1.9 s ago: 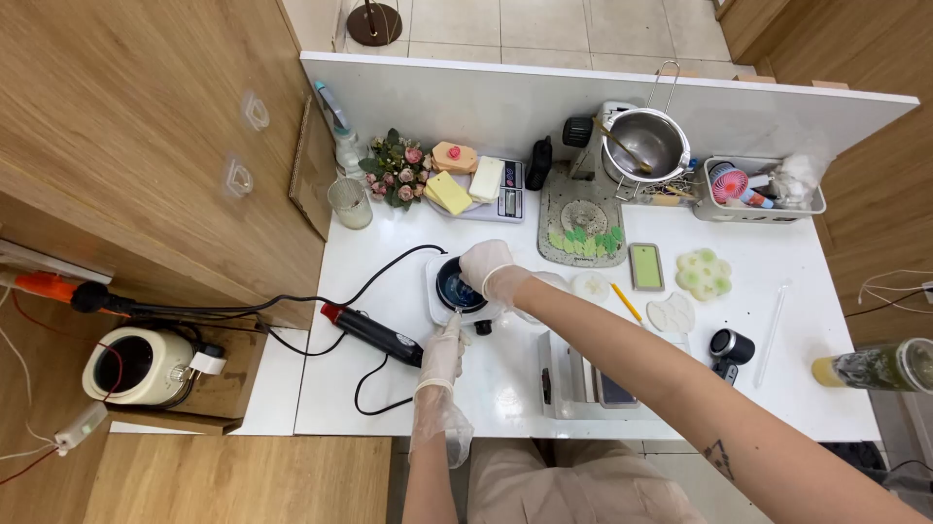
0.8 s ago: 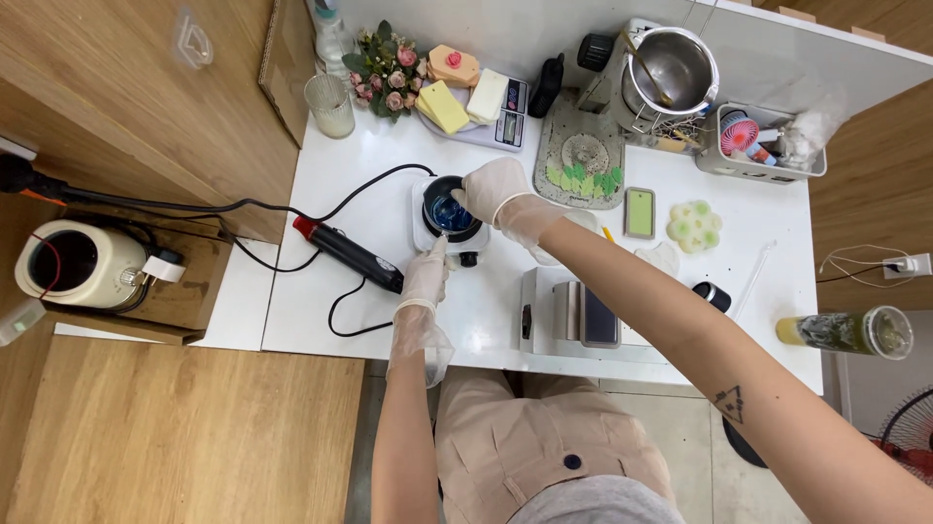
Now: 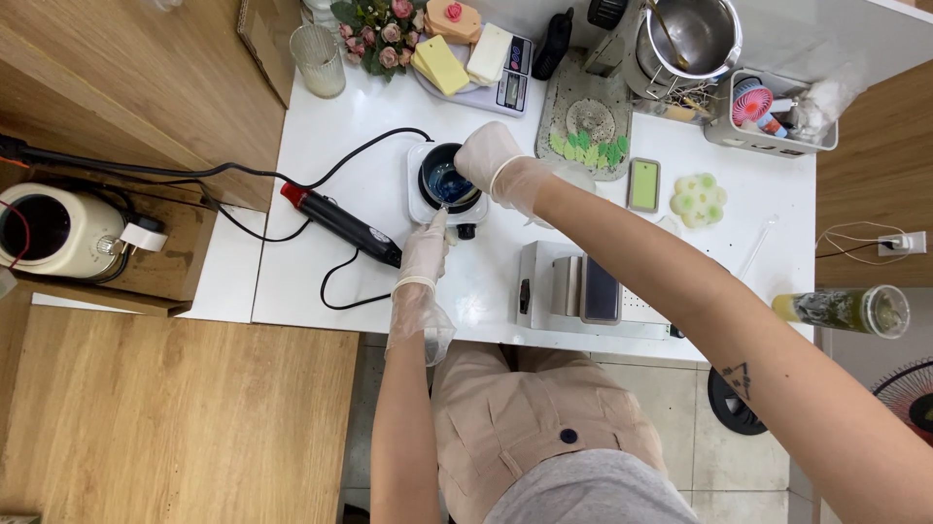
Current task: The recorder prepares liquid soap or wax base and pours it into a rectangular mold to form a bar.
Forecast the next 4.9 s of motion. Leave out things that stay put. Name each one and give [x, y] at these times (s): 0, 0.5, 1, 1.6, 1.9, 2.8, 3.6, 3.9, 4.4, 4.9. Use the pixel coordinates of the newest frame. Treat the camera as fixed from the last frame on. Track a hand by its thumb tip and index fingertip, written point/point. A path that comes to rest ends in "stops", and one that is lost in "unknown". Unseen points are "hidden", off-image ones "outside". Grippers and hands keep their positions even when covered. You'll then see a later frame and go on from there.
right hand: [499, 177]/[491, 177] [495, 180]/[487, 177] [484, 167]/[479, 167] [484, 174]/[481, 175] [476, 170]/[474, 173] [474, 168]/[482, 170] [496, 195]/[486, 187] [477, 188]/[478, 184] [510, 196]/[497, 189] [508, 194]/[493, 182]

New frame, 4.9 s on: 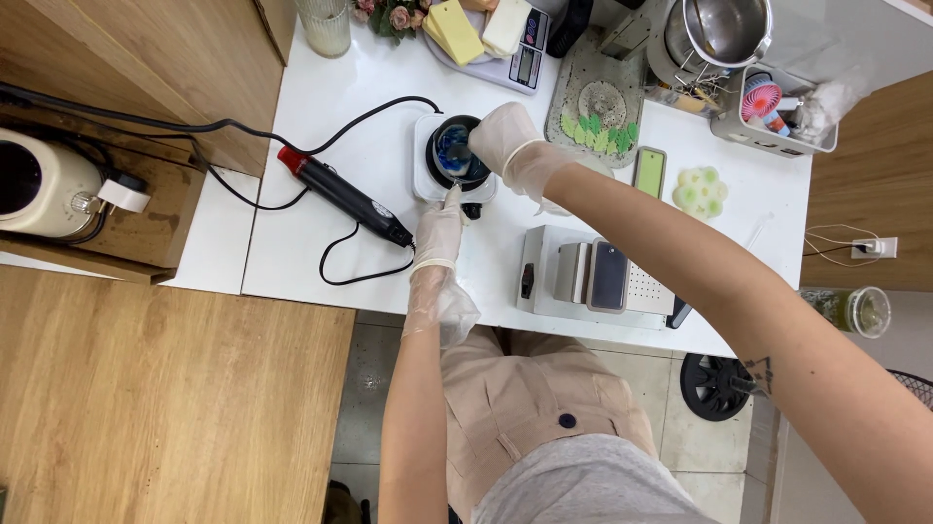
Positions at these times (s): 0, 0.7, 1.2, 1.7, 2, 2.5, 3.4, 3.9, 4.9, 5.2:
right hand: [521, 170]/[506, 156] [515, 162]/[503, 154] [511, 167]/[499, 158] [492, 148]/[492, 148] [510, 164]/[502, 154] [514, 154]/[505, 150] [471, 158]/[485, 154] [477, 164]/[489, 156] [472, 153]/[485, 151] [465, 139]/[480, 140]

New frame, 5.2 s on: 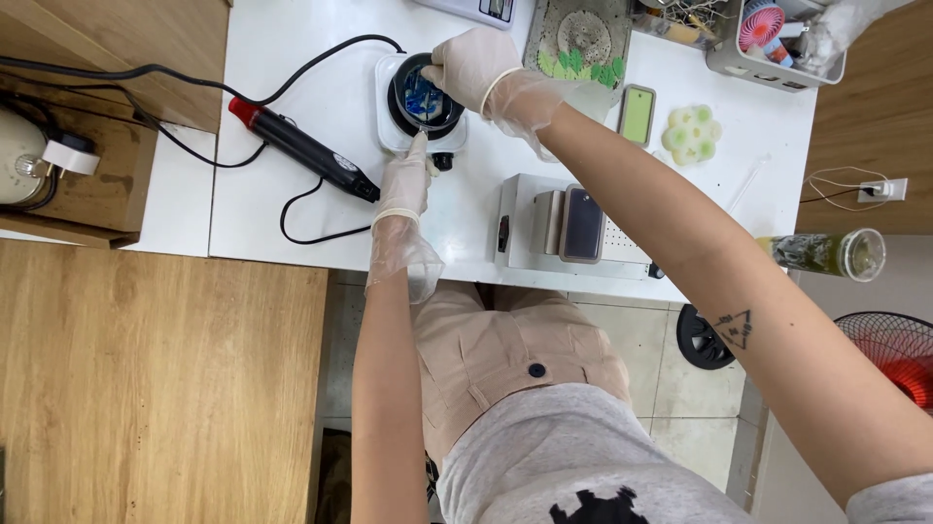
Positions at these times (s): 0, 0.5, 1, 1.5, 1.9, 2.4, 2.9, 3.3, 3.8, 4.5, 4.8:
right hand: [425, 71]/[443, 74] [424, 78]/[444, 81] [440, 72]/[465, 80] [435, 92]/[454, 101] [478, 122]/[468, 100] [470, 118]/[461, 99] [454, 71]/[475, 66] [477, 109]/[449, 83] [438, 87]/[446, 76] [477, 120]/[451, 81] [433, 72]/[452, 70]

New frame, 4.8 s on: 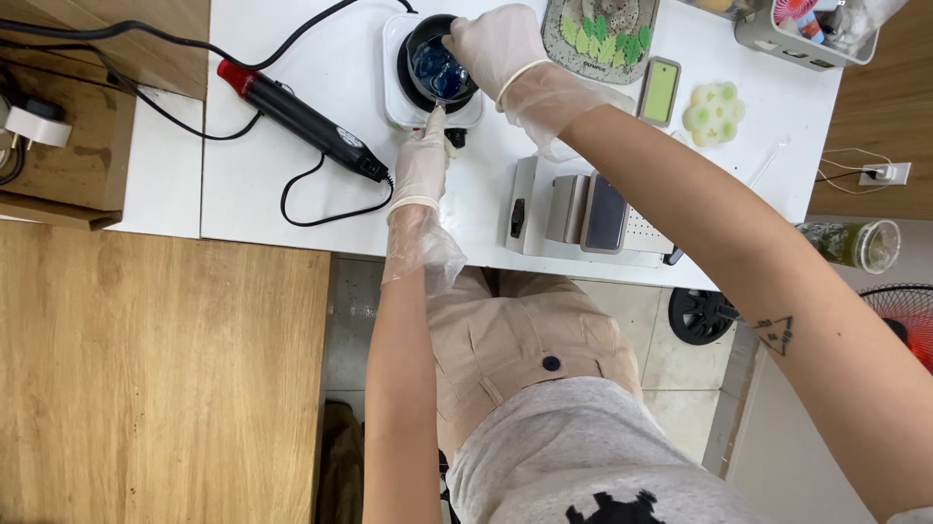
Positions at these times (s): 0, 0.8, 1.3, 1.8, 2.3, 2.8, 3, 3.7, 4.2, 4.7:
right hand: [449, 39]/[469, 36] [436, 50]/[471, 49] [440, 53]/[465, 49] [449, 33]/[476, 45] [451, 56]/[475, 57] [463, 67]/[470, 61] [450, 36]/[472, 43] [469, 65]/[454, 58] [449, 64]/[472, 67] [470, 69]/[473, 68]

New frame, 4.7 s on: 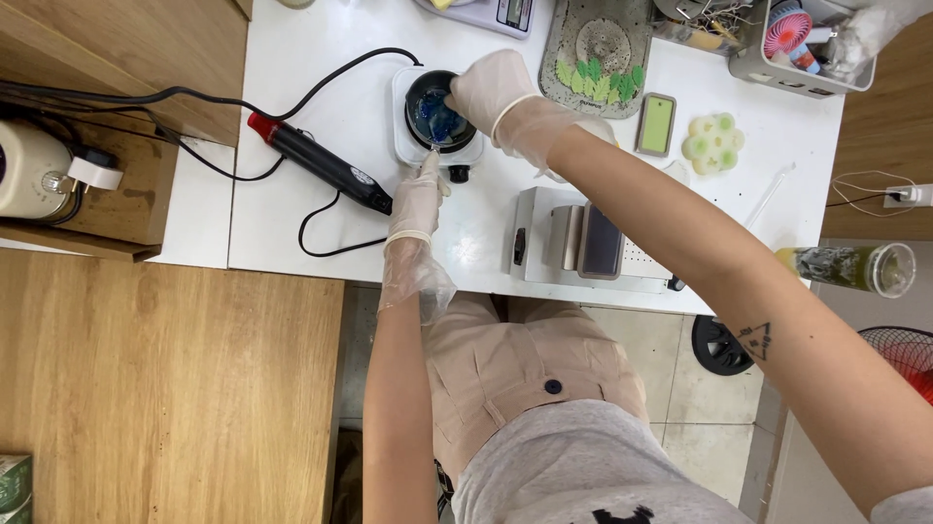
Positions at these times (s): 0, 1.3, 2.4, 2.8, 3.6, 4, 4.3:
white tissue: hidden hidden hidden hidden [508, 99] [503, 95] [509, 78]
left hand: [435, 153]/[444, 194] [430, 148]/[436, 192] [434, 151]/[438, 194] [435, 156]/[440, 198] [430, 149]/[430, 169] stops
right hand: [468, 107]/[471, 106] [447, 71]/[454, 74] [442, 82]/[442, 87] [453, 71]/[457, 85] [513, 102]/[543, 79] [508, 115]/[533, 81] [513, 74]/[521, 64]

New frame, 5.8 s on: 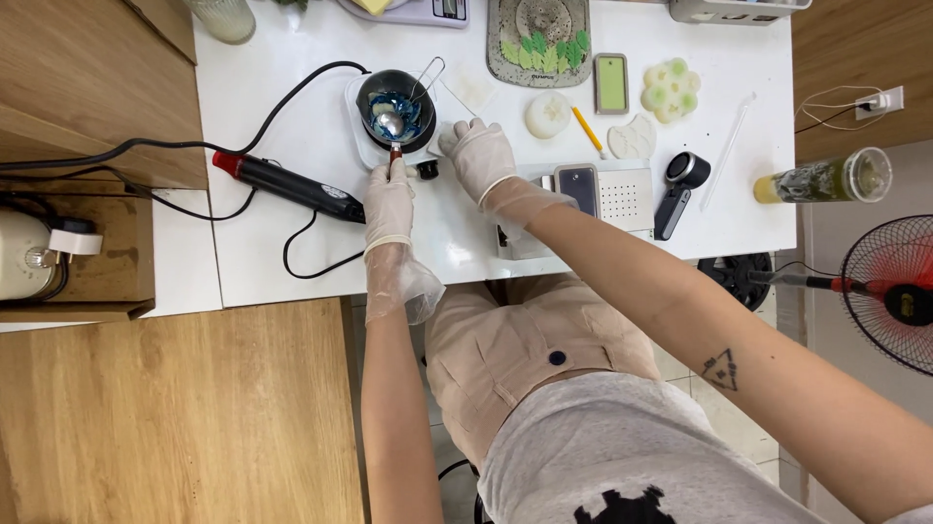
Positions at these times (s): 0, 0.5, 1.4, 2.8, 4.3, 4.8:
white tissue: [445, 140] [448, 130] [424, 68] [410, 53] [332, 78] [342, 140]
right hand: [460, 156]/[449, 145] [444, 163]/[432, 133] [468, 116]/[422, 84] [441, 71]/[409, 71] [348, 144]/[316, 102] [390, 156]/[346, 142]

